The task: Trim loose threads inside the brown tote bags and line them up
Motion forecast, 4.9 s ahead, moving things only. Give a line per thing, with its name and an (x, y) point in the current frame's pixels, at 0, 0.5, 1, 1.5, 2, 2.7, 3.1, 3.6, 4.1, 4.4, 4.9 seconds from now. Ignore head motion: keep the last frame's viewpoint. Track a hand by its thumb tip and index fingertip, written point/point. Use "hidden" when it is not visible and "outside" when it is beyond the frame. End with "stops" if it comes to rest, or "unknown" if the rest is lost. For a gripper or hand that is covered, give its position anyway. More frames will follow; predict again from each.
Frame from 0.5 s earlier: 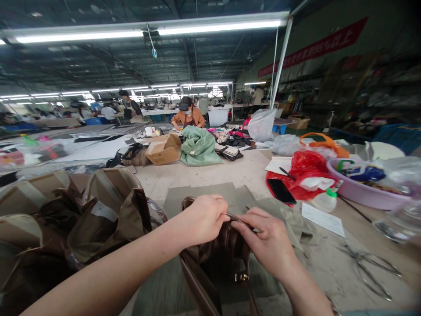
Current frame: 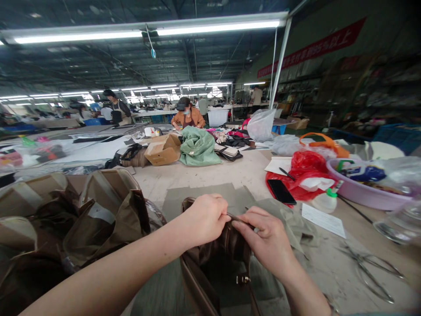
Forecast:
brown tote bag: (218, 263) (218, 263) (217, 259) (230, 262) (230, 260) (225, 261) (223, 263) (233, 266) (243, 267) (240, 261) (235, 258)
left hand: (229, 217)/(221, 222) (228, 214)/(221, 219) (220, 223)/(225, 203) (234, 219)/(230, 212) (233, 209)/(225, 212) (232, 209)/(223, 213) (233, 229)/(227, 208) (192, 227)/(220, 200) (243, 213)/(236, 216) (238, 210)/(232, 213) (236, 207)/(230, 209)
right hand: (237, 220)/(235, 231) (235, 232)/(233, 213) (237, 216)/(239, 227) (255, 222)/(257, 233) (256, 221)/(260, 235) (245, 229)/(244, 222) (246, 216)/(253, 233) (264, 228)/(273, 246) (269, 226)/(276, 238) (263, 238)/(271, 232) (259, 224)/(271, 236)

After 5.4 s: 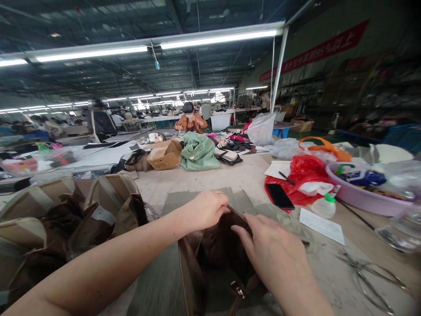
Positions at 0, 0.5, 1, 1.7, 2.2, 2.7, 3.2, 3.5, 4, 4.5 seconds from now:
brown tote bag: (220, 262) (223, 262) (223, 277) (226, 307) (221, 307) (216, 307) (226, 299) (224, 297) (229, 298) (228, 301)
left hand: (229, 210)/(223, 213) (231, 214)/(223, 208) (180, 226)/(210, 199) (233, 239)/(226, 234) (233, 232)/(225, 230) (233, 231)/(226, 229) (234, 232)/(226, 228) (228, 244)/(238, 206) (231, 230)/(230, 225) (222, 227)/(228, 216)
right hand: (239, 228)/(246, 227) (245, 220)/(249, 231) (248, 236)/(255, 248) (256, 260)/(267, 281) (248, 260)/(262, 285) (242, 265)/(253, 274) (239, 238)/(253, 252) (244, 238)/(254, 255) (242, 243)/(257, 251) (237, 235)/(244, 239)

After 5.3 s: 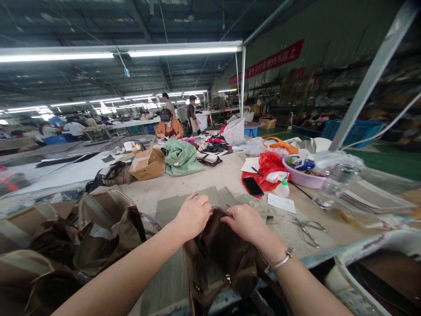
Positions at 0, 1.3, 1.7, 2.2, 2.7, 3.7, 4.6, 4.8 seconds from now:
left hand: (211, 212)/(208, 213) (210, 213)/(209, 213) (211, 212)/(209, 212) (212, 211)/(210, 211) (210, 210)/(209, 211) (213, 219)/(209, 200) (210, 212)/(208, 211) (210, 209)/(208, 211)
right hand: (223, 218)/(230, 222) (219, 211)/(225, 217) (219, 210)/(226, 216) (219, 209)/(226, 215) (218, 218)/(220, 204) (222, 207)/(222, 211) stops

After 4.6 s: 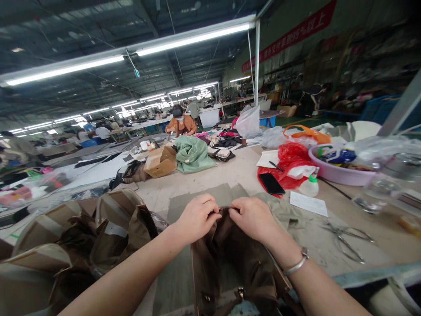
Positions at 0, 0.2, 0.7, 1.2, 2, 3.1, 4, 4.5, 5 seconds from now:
brown tote bag: (234, 265) (236, 266) (237, 266) (223, 266) (224, 259) (224, 261) (225, 260) (225, 257) (224, 255)
left hand: (220, 215)/(218, 213) (220, 212)/(217, 213) (216, 208)/(216, 211) (203, 231)/(208, 194) (227, 215)/(226, 215) (227, 218)/(231, 220) (232, 219)/(230, 222) (229, 210)/(226, 216) (227, 207)/(222, 213)
right hand: (234, 208)/(237, 216) (234, 207)/(237, 215) (225, 213)/(228, 209) (230, 210)/(233, 216) (240, 211)/(243, 217) (246, 211)/(244, 216) (246, 211)/(244, 216) (243, 210)/(236, 211) (241, 211)/(236, 213)

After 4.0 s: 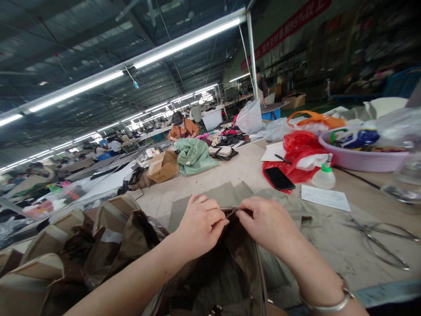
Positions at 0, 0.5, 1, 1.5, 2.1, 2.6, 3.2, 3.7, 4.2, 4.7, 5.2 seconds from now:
left hand: (225, 220)/(223, 224) (221, 210)/(219, 217) (220, 207)/(215, 214) (220, 208)/(217, 214) (219, 211)/(216, 214) (214, 214)/(210, 212) (218, 209)/(219, 214) (216, 209)/(220, 213) (215, 210)/(213, 214) stops
right hand: (241, 210)/(240, 216) (238, 209)/(231, 211) (236, 210)/(231, 213) (232, 210)/(231, 214) (231, 206)/(235, 213) (232, 208)/(234, 214) (230, 208)/(226, 207) (222, 208)/(215, 209) (221, 207)/(221, 211) (223, 205)/(224, 207) (226, 206)/(223, 205)

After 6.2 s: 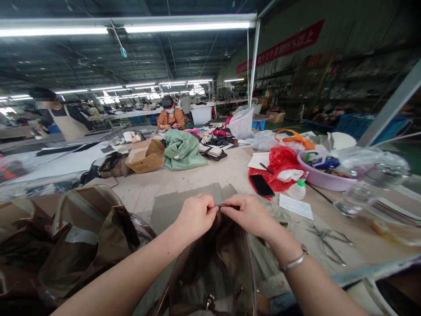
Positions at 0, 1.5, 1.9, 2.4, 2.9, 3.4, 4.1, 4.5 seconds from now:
brown tote bag: (212, 265) (213, 264) (206, 265) (206, 262) (205, 264) (204, 263) (209, 255) (212, 257)
left hand: (214, 208)/(211, 212) (215, 207)/(211, 212) (213, 217)/(207, 196) (210, 211)/(210, 215) (209, 214)/(214, 213) (209, 212)/(215, 212) (206, 212)/(211, 218) (207, 213)/(211, 219)

